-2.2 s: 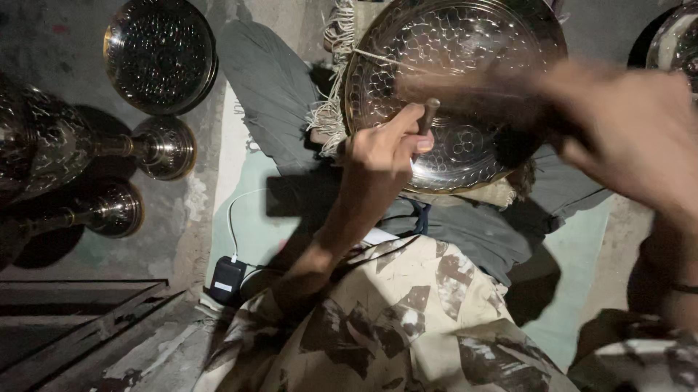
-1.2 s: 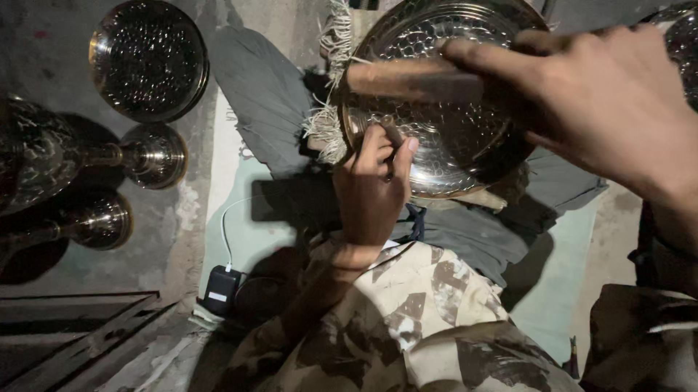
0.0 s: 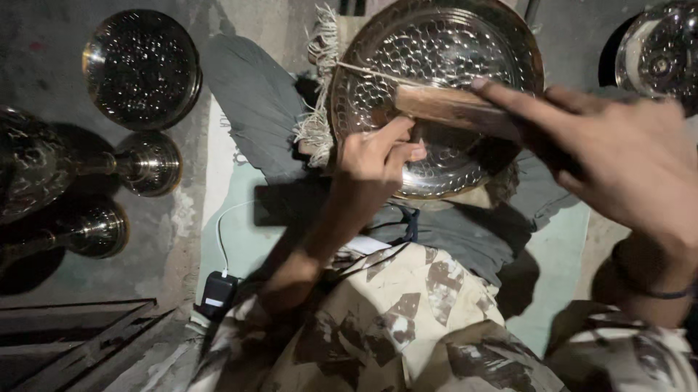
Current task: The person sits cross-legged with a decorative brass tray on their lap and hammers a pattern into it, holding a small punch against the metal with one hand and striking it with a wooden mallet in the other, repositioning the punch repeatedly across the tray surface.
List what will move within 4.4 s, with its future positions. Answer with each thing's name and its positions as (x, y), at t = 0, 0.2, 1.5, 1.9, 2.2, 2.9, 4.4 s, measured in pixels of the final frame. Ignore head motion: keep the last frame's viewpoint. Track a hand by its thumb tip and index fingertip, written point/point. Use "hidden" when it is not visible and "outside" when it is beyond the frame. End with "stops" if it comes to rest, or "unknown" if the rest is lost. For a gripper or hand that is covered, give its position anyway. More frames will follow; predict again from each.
small metal punch: (416, 133) (426, 135) (390, 125) (394, 121) (396, 121) (390, 104) (412, 121)
flat wooden mallet: (482, 117) (499, 132) outside outside outside outside (650, 64)
left hand: (420, 147)/(412, 145) (424, 143)/(426, 120) (386, 135)/(404, 119) (389, 128)/(405, 111) (390, 127)/(404, 107) (397, 114)/(404, 98) (420, 139)/(418, 116)
right hand: (552, 165)/(491, 92) (548, 178)/(522, 107) outside outside outside outside (579, 114)/(673, 67)

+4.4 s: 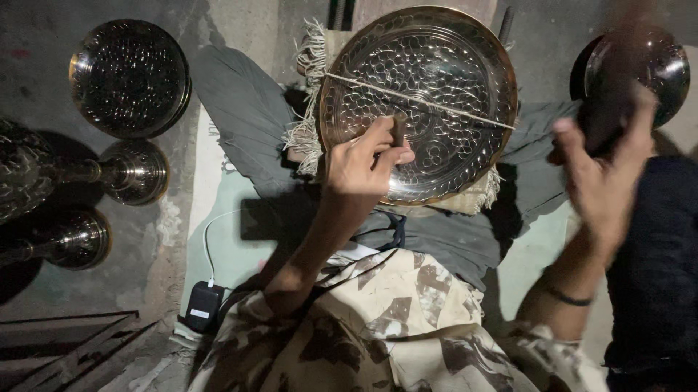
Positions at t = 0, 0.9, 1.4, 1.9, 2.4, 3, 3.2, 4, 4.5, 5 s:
small metal punch: (398, 132) (423, 135) (443, 160) (453, 171) (454, 185) (415, 125) (408, 128) (420, 136) (444, 154) (403, 150)
flat wooden mallet: (616, 82) (527, 94) (562, 177) (547, 198) (530, 209) (596, 209) (574, 153) (472, 115) (513, 155) outside
left hand: (406, 149)/(404, 128) (408, 150)/(419, 130) (425, 161)/(456, 148) (433, 169)/(473, 162) (419, 172)/(473, 178) (413, 139)/(427, 117) (412, 142)/(415, 127) (408, 143)/(423, 122) (412, 152)/(448, 139) (393, 159)/(409, 149)
right hand: (554, 127)/(637, 85) (521, 162)/(517, 90) (513, 205)/(585, 168) (492, 222)/(549, 193) (503, 228)/(561, 199) (526, 207)/(582, 202) (530, 184)/(578, 170) (546, 147)/(519, 86) (513, 207)/(530, 143) outside

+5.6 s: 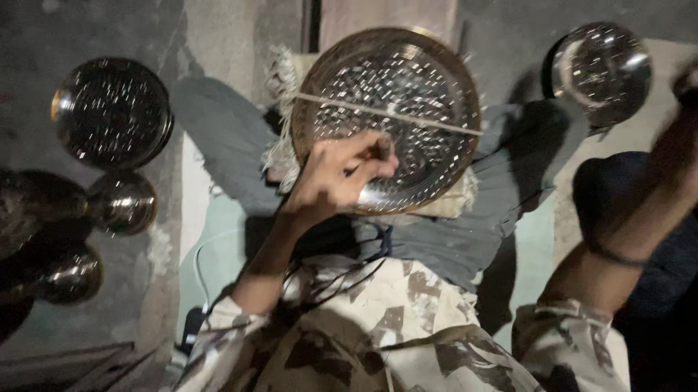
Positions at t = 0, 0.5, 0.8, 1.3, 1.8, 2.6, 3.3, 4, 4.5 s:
small metal punch: (384, 151) (408, 154) (440, 158) (443, 164) (445, 173) (442, 166) (439, 162) (379, 135) (376, 136)
flat wooden mallet: (688, 93) (555, 149) (540, 158) (575, 157) (494, 193) (527, 183) (498, 154) (540, 103) (453, 70)
left hand: (379, 162)/(393, 149) (403, 172)/(421, 140) (416, 167)/(444, 145) (421, 170)/(453, 154) (420, 174)/(447, 164) (416, 164)/(454, 155) (410, 165)/(442, 152) (383, 141)/(386, 137) (379, 144)/(378, 141)
right hand: (656, 74)/(696, 54) (513, 208)/(565, 181) (495, 207)/(546, 181) (529, 204)/(585, 173) (491, 237)/(525, 191) (500, 228)/(554, 176) (504, 211)/(534, 152) (497, 158)/(548, 98) (509, 114)/(441, 57)

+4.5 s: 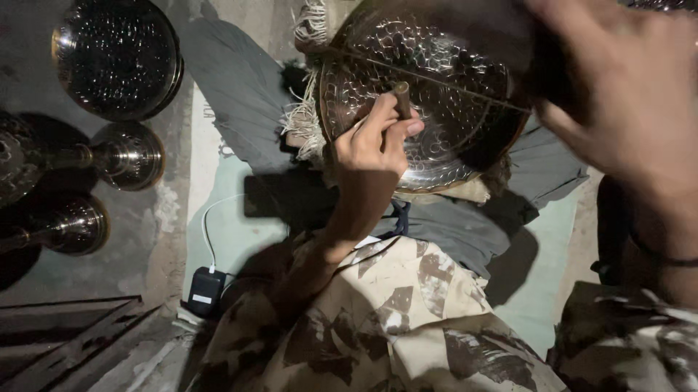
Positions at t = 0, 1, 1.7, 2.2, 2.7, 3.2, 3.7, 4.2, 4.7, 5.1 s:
small metal punch: (404, 103) (453, 114) (466, 143) (480, 142) (469, 123) (444, 106) (415, 94) (430, 96) (461, 113) (473, 134)
flat wooden mallet: (502, 33) (519, 121) (521, 159) (601, 148) (630, 140) (534, 100) (572, 80) (574, 67) (591, 124) (578, 142)
left hand: (406, 113)/(405, 110) (439, 118)/(467, 101) (437, 132)/(490, 120) (455, 141)/(503, 120) (430, 121)/(479, 103) (427, 116)/(441, 95) (417, 108)/(423, 92) (422, 114)/(420, 104) (425, 112)/(466, 93) (432, 130)/(483, 115)
right hand: (557, 90)/(491, 15) (560, 160)/(582, 109) (532, 218)/(550, 160) (531, 193)/(604, 171) (547, 192)/(564, 125) (547, 157)/(575, 81) (527, 124)/(591, 65) (578, 140)/(569, 48) (572, 198)/(562, 108) (520, 198)/(592, 159)

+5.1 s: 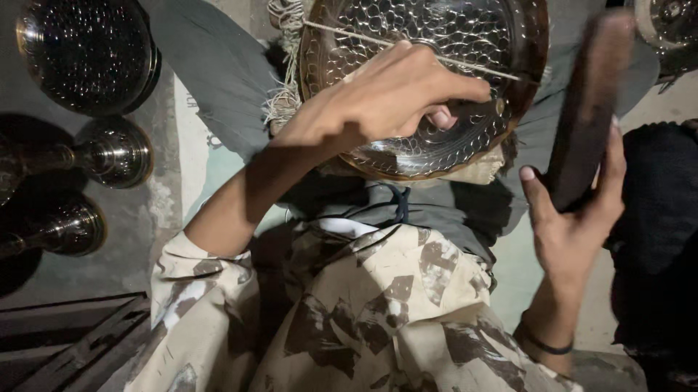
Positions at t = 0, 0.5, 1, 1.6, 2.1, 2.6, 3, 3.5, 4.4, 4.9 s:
small metal punch: (474, 109) (462, 122) (449, 83) (393, 59) (394, 68) (429, 65) (455, 73) (451, 80) (395, 67) (387, 85)
flat wooden mallet: (589, 111) (512, 141) (540, 89) (563, 22) (428, 28) (504, 19) (536, 70) (509, 73) (433, 31) (446, 46)
left hand: (430, 107)/(484, 87) (422, 107)/(479, 98) (411, 80)/(453, 58) (392, 78)/(388, 60) (389, 75)/(391, 66) (414, 72)/(424, 49) (405, 78)/(453, 52) (408, 78)/(477, 49) (393, 74)/(395, 52) (399, 90)/(391, 77)
right hand: (526, 175)/(604, 130) (515, 186)/(577, 148) (533, 155)/(584, 75) (548, 76)/outside (537, 66)/outside (559, 75)/outside (543, 130)/(583, 50) (556, 130)/(593, 61) (543, 51)/outside (539, 99)/(472, 25)

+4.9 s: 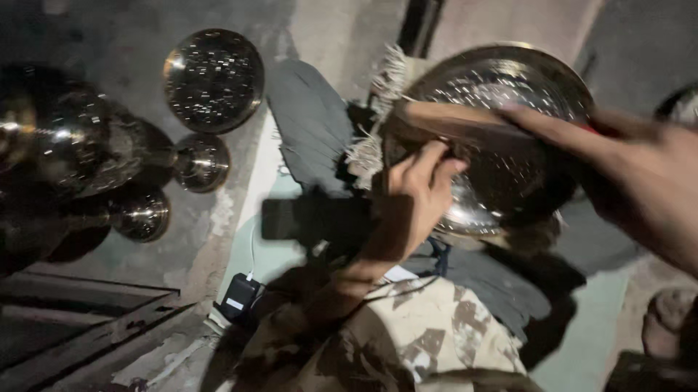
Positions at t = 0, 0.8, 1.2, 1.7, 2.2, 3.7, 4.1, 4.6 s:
small metal punch: (444, 152) (447, 153) (423, 117) (189, 95) (534, 208) (526, 193) (505, 164) (457, 167)
flat wooden mallet: (502, 131) (674, 178) (640, 215) outside (689, 236) (630, 230) (665, 171) (492, 142)
left hand: (454, 158)/(449, 146) (458, 170)/(462, 163) (443, 135)/(443, 105) (221, 108)/(167, 78) (511, 199)/(563, 204) (503, 178)/(539, 182) (469, 166)/(500, 153) (450, 183)/(458, 151)
right hand: (584, 190)/(528, 119) (593, 217)/(639, 200) (612, 201)/(672, 191) (625, 231)/(657, 228) (590, 258)/(674, 259) (571, 260)/(667, 240) (590, 225)/(632, 163) (620, 197)/(541, 125)

